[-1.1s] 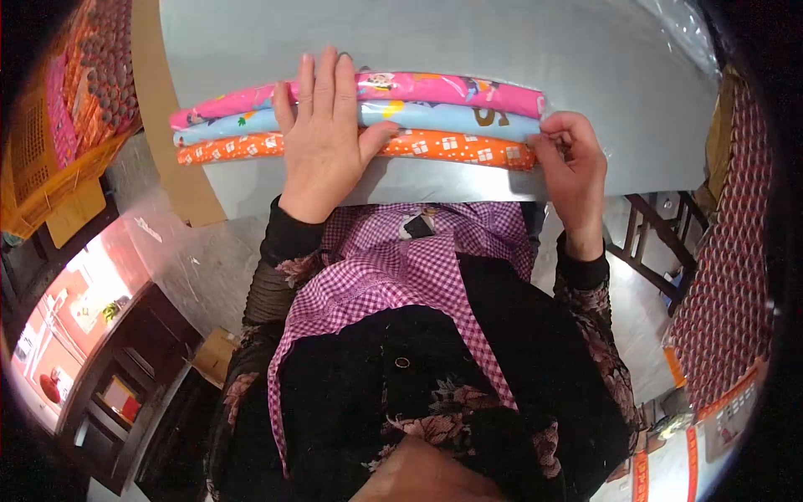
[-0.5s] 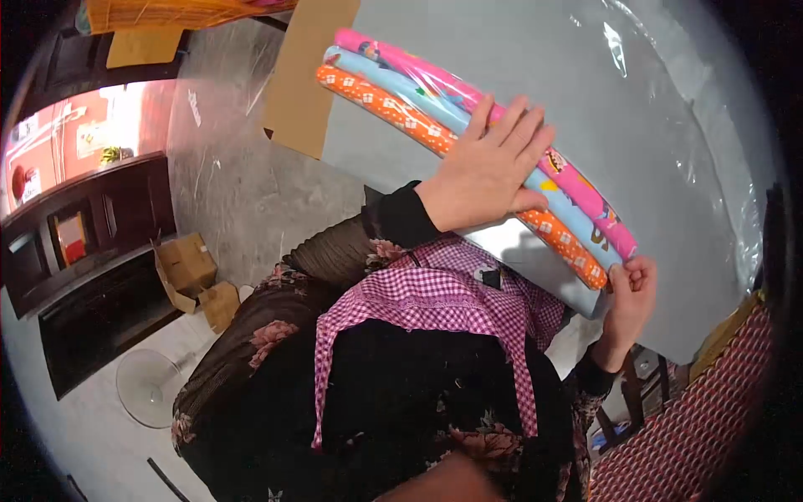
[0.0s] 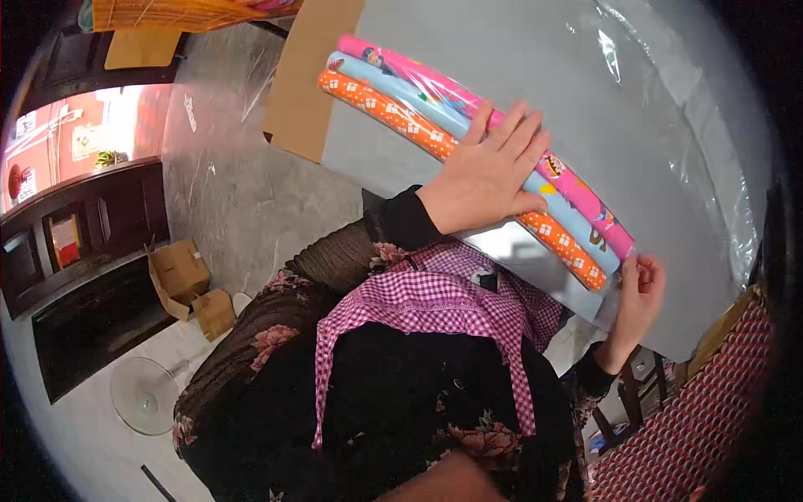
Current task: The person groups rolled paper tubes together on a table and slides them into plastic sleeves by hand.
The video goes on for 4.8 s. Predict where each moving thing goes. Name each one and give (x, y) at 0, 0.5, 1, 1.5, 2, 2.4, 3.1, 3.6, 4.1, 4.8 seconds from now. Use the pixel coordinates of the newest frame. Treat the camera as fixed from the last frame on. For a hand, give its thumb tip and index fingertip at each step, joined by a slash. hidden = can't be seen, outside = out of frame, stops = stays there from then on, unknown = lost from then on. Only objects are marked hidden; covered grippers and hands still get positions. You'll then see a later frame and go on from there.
three wrapping paper rolls in a plastic sleeve: (498, 143) (498, 156) (509, 165) (510, 163) (487, 142) (483, 141) (476, 127) (481, 131) (466, 133) (509, 153)
left hand: (539, 209)/(544, 135) (538, 205)/(545, 138) (532, 190)/(543, 134) (533, 180)/(545, 128) (524, 178)/(526, 121) (521, 188)/(520, 127) (519, 190)/(521, 131) (518, 189)/(520, 134) (419, 162)/(406, 124) (460, 135)/(513, 132)
right hand: (628, 261)/(636, 255) (626, 252)/(634, 247) (621, 240)/(629, 233) (628, 268)/(633, 261) (587, 263)/(595, 260) (586, 272)/(593, 266) (596, 273)/(620, 242) (598, 274)/(605, 260) (583, 295)/(584, 284) (569, 304)/(562, 305)

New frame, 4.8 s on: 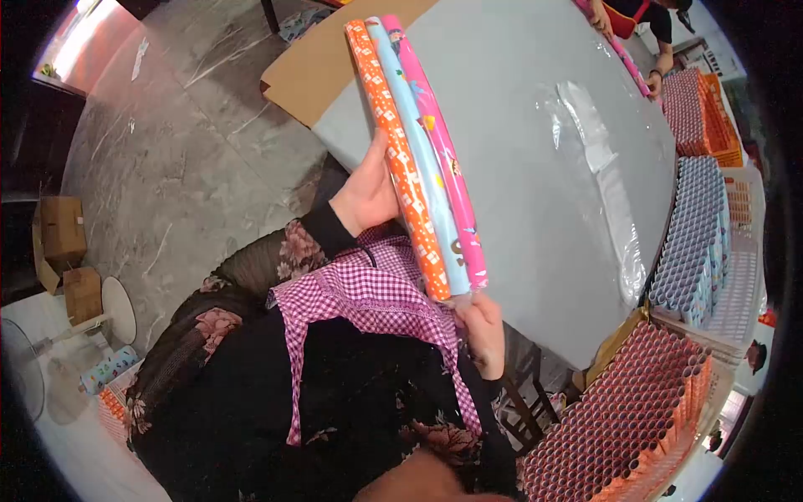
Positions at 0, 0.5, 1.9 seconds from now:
three wrapping paper rolls in a plastic sleeve: (422, 151) (434, 166) (391, 162)
left hand: (382, 126)/(429, 136) (386, 116)/(426, 119) (352, 183)/(388, 133)
right hand: (458, 306)/(450, 307) (453, 297)/(445, 298) (504, 236)/(504, 243)

